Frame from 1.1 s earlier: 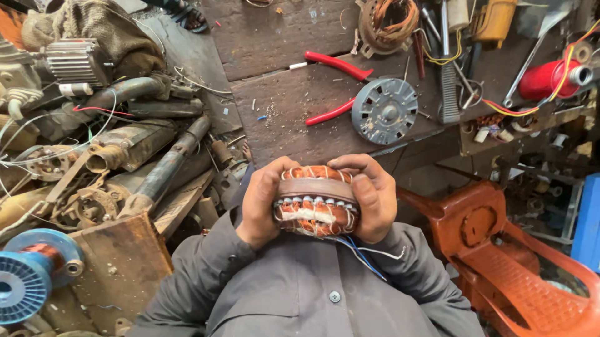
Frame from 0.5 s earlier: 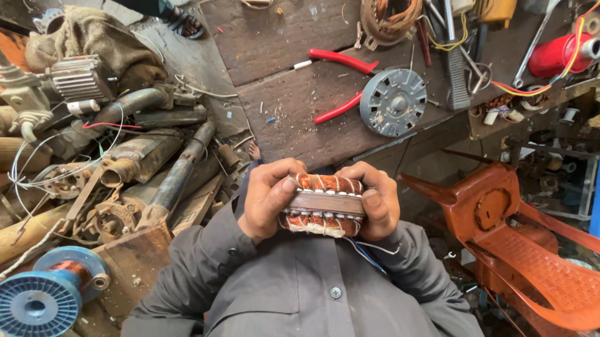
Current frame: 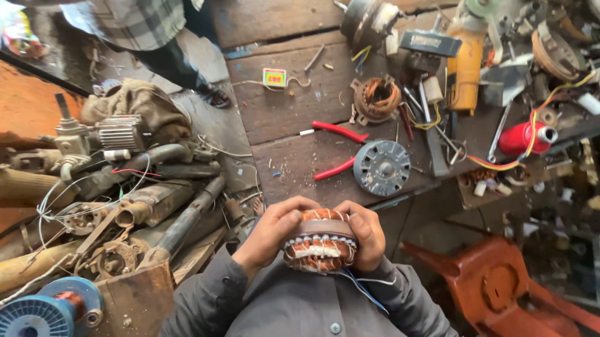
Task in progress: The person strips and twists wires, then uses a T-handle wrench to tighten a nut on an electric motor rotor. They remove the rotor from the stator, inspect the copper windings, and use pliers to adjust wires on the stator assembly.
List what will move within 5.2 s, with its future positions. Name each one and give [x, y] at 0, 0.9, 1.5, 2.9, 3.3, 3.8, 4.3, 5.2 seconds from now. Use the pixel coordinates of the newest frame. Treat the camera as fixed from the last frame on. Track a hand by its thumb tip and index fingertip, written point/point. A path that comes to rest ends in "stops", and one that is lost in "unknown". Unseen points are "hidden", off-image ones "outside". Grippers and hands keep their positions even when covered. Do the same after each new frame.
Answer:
copper-wound stator with white lacing and lead wires: [320, 241] [365, 226] [365, 212] [284, 202] [269, 188] [361, 74] [468, 18] [468, 18]
left hand: [299, 214]/[315, 216] [281, 206]/[320, 203] [278, 195]/[320, 182] [253, 204]/[264, 181] [228, 275]/[228, 261] [313, 255]/[316, 250] [368, 284]/[368, 281] outside
right hand: [355, 218]/[331, 221] [404, 170]/[368, 187] [407, 164]/[369, 163] [321, 216]/[303, 207] [311, 190]/[289, 183] [365, 95]/[368, 62] [376, 112]/[359, 92] [492, 181]/[470, 186]

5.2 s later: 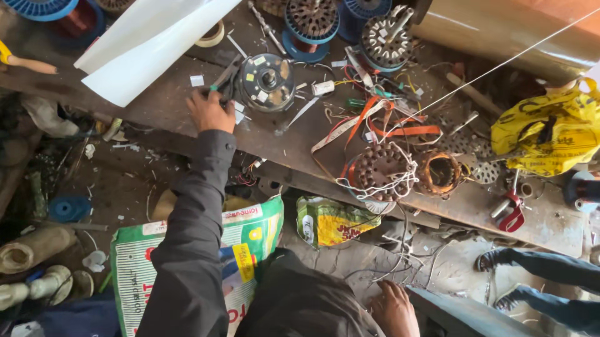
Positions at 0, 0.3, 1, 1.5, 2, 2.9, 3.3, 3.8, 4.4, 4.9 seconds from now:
green-handled cutting pliers: [224, 81] [150, 87] [457, 163] outside [526, 160] outside outside outside outside outside
left hand: [230, 104]/[218, 97] [150, 108]/[136, 105] [414, 179]/[434, 170] outside outside outside outside outside outside outside
right hand: [372, 300]/[380, 278] [350, 304]/[359, 285] [450, 164]/[464, 153] [585, 130]/outside [516, 151]/[526, 151] outside outside outside [592, 138]/outside outside

